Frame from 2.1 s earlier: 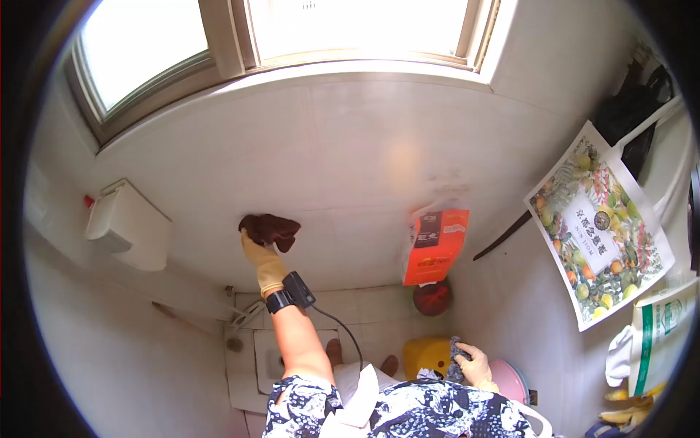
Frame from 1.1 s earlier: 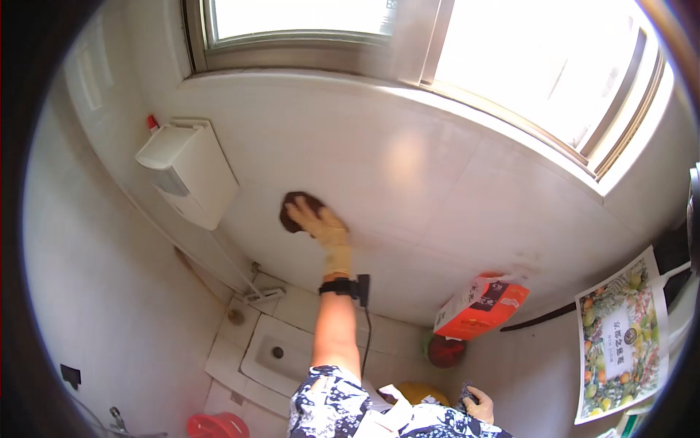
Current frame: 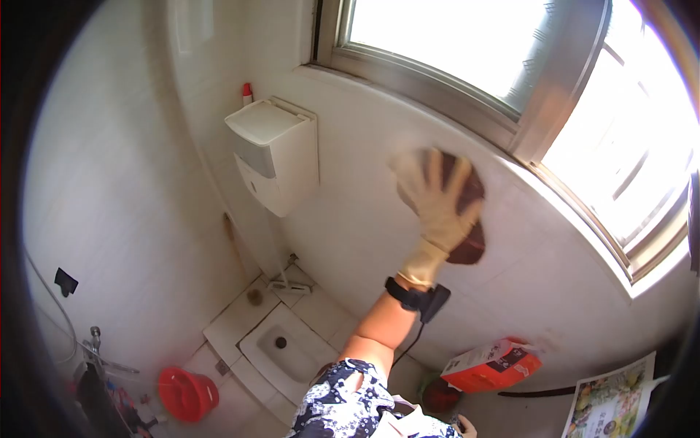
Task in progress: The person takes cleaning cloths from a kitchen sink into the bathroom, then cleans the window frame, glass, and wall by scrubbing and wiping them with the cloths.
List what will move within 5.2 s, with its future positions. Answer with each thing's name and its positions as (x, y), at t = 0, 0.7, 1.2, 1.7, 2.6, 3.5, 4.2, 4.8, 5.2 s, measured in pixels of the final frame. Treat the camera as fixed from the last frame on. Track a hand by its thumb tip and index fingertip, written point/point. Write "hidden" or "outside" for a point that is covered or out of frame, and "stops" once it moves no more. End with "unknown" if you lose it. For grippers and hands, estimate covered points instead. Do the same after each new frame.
dark brown cloth: (455, 204) (343, 226) (391, 252) (333, 227) (374, 260) (366, 254) (341, 257) (363, 231) (354, 211)
gray scouring cloth: (457, 425) hidden hidden (418, 397) (407, 375) (401, 372) (391, 374) (412, 390) (426, 386)
left hand: (477, 199)/(463, 157) (331, 212)/(329, 212) (413, 252)/(388, 233) (325, 213)/(313, 211) (362, 239)/(354, 235) (362, 238)/(356, 234) (334, 236)/(336, 239) (365, 231)/(357, 224) (384, 209)/(371, 194)
right hand: (450, 423)/(455, 416) (436, 413)/(440, 406) (434, 408)/(438, 402) (413, 398)/(421, 390) (404, 374)/(413, 366) (401, 365)/(410, 355) (391, 369)/(399, 359) (407, 391)/(416, 384) (421, 387)/(432, 380)

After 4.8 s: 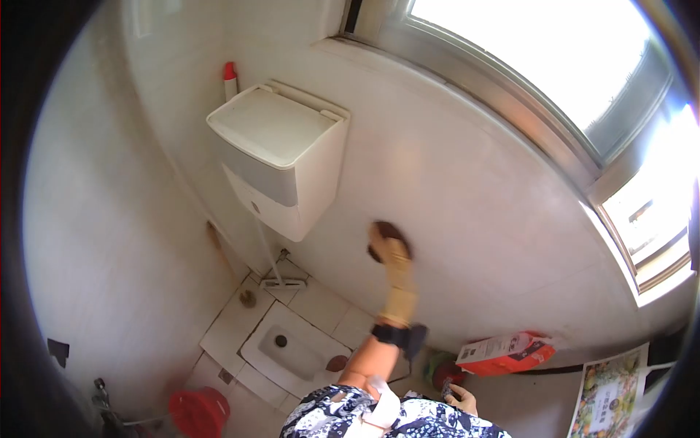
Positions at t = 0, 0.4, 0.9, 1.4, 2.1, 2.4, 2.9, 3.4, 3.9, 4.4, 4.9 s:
dark brown cloth: (389, 240) (392, 228) (406, 241) (370, 85) (565, 202) (615, 264) (631, 273) (453, 105) (646, 223) (674, 163) hidden
gray scouring cloth: (448, 391) (463, 387) (455, 388) (458, 386) (466, 400) (473, 415) (479, 424) (470, 408) (472, 397) hidden hidden
left hand: (396, 243)/(379, 231) (430, 226)/(411, 206) (435, 234)/(408, 216) (432, 63)/(388, 30) (592, 206)/(586, 182) (629, 282)/(632, 269) (639, 299)/(641, 296) (492, 106)/(480, 89) (654, 227)/(667, 210) unknown
right hand: (446, 394)/(451, 385) (460, 389)/(466, 379) (453, 390)/(458, 379) (456, 387)/(460, 376) (472, 394)/(474, 384) (477, 410)/(479, 399) (483, 418)/(487, 408) (476, 403)/(479, 393) (477, 390)/(481, 377) unknown

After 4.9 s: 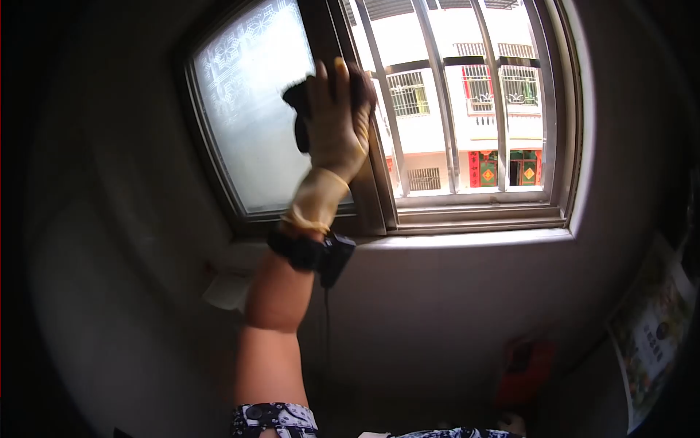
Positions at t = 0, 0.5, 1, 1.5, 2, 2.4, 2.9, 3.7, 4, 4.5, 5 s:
dark brown cloth: (323, 104) (386, 223) (268, 224) (251, 225) (237, 223) (223, 192) (166, 59) (233, 203) (244, 209) (161, 82) (207, 51)
gray scouring cloth: hidden hidden hidden (459, 392) (363, 261) (372, 255) (361, 250) (367, 252) (371, 250) (367, 251) (362, 237)
left hand: (369, 98)/(344, 60) (404, 239)/(400, 224) (273, 229)/(271, 226) (253, 225)/(251, 223) (246, 223)/(240, 216) (219, 179)/(208, 171) (164, 60)/(159, 62) (234, 204)/(222, 188) (225, 193)/(228, 191) (173, 90)/(172, 87) (221, 25)/(219, 25)
right hand: (497, 422)/(504, 412) (499, 429)/(504, 419) (484, 414)/(488, 405) (457, 380)/(459, 367) (369, 250)/(353, 235) (369, 235)/(356, 222) (367, 243)/(350, 226) (369, 239)/(357, 222) (371, 237)/(360, 221) (369, 241)/(359, 225) (365, 237)/(358, 222)

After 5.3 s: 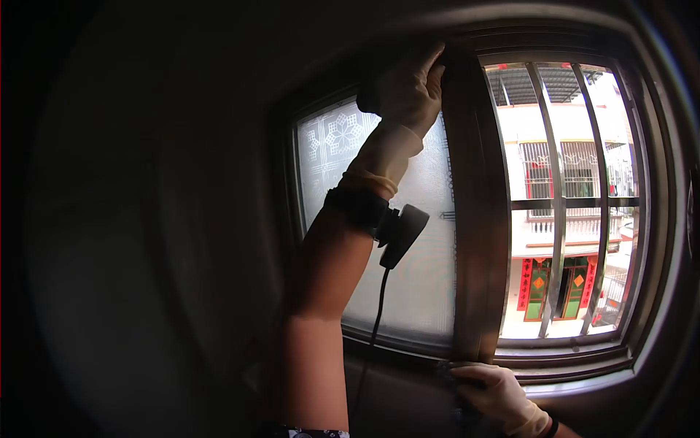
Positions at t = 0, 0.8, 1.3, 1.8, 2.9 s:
dark brown cloth: (385, 85) (320, 114) (408, 100) (376, 57) (257, 263)
gray scouring cloth: (453, 388) (455, 389) (455, 387) (451, 385) (453, 402)
left hand: (429, 63)/(431, 45) (346, 97)/(337, 99) (447, 79)/(449, 60) (373, 43)/(367, 17) (261, 269)/(264, 249)

